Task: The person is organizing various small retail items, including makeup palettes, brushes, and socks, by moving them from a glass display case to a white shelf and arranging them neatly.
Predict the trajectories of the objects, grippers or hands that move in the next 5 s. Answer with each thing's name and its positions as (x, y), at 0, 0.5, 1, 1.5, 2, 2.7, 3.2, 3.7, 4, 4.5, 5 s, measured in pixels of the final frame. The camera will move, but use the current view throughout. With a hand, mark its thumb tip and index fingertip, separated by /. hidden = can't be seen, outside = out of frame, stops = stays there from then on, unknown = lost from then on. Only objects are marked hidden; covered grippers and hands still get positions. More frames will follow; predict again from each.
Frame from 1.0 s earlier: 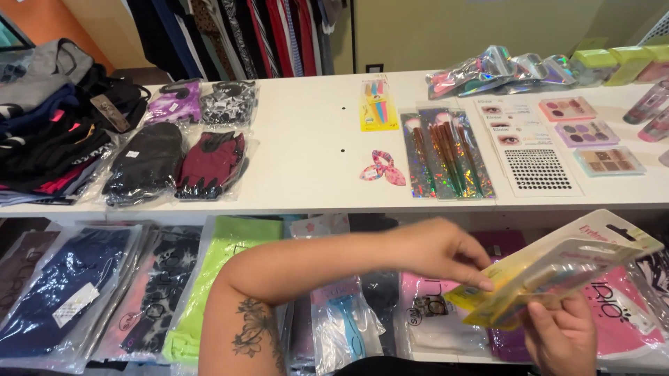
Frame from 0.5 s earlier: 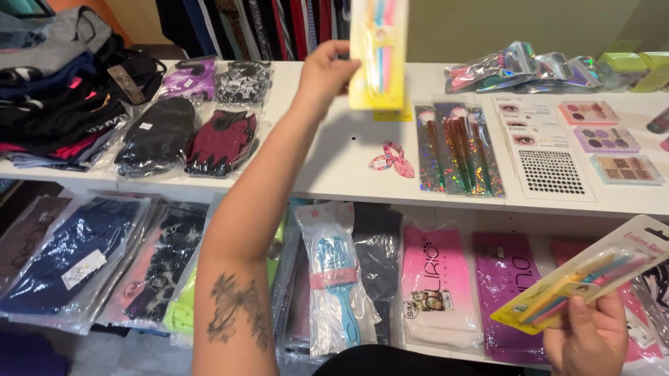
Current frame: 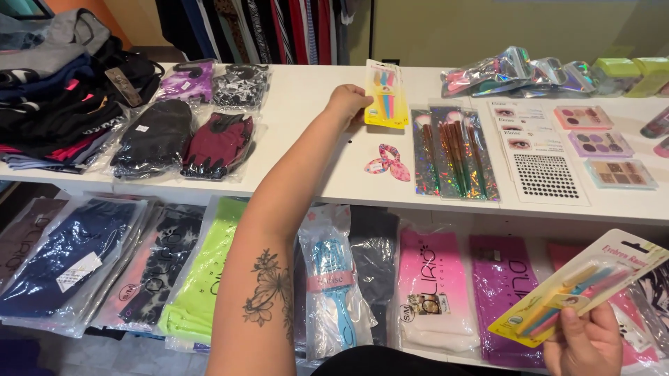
yellow eyebrow razor pack: (387, 95) (389, 106) (390, 108) (391, 109) (386, 105) (386, 105) (386, 105) (386, 105) (386, 105) (394, 98) (389, 99)
yellow eyebrow razor pack: (573, 288) (569, 289) (563, 289) (560, 291) (558, 286) (425, 86) (401, 133) (388, 147) stops
pink patterned bow scrunchie: (388, 163) (388, 163) (388, 163) (388, 163) (388, 163) (409, 173) (380, 204) (328, 155) (357, 168) (370, 193) (367, 197)
left hand: (373, 99)/(366, 96) (375, 110)/(367, 109) (377, 113)/(368, 113) (393, 128)/(381, 121) (392, 88)/(378, 72) (407, 176)/(409, 173) (372, 207)/(377, 197) (323, 150)/(325, 138) (350, 147)/(361, 141) (380, 175)/(384, 153) (377, 179)/(381, 159)
right hand: (567, 311)/(575, 282) (561, 309)/(572, 283) (556, 312)/(564, 284) (561, 314)/(570, 281) (566, 307)/(571, 273) (441, 88)/(438, 74) (409, 131)/(425, 109) (382, 164)/(393, 145) (409, 107)/(409, 94) (394, 73)/(398, 67) (388, 73)/(397, 74)

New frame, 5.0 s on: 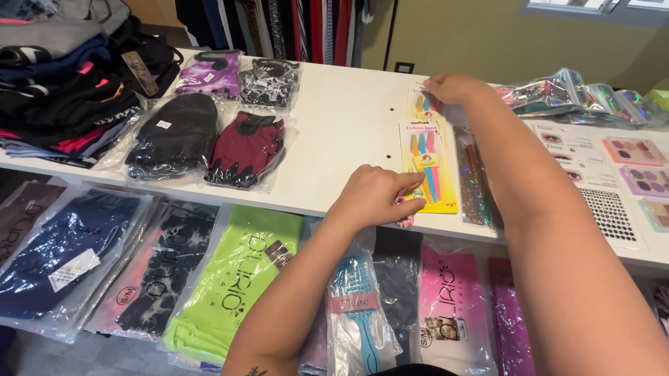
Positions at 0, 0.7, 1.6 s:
left hand: (419, 200)/(423, 178) (404, 200)/(421, 187) (413, 205)/(424, 180)
right hand: (425, 82)/(431, 83) (430, 99)/(426, 91) (426, 105)/(436, 88)

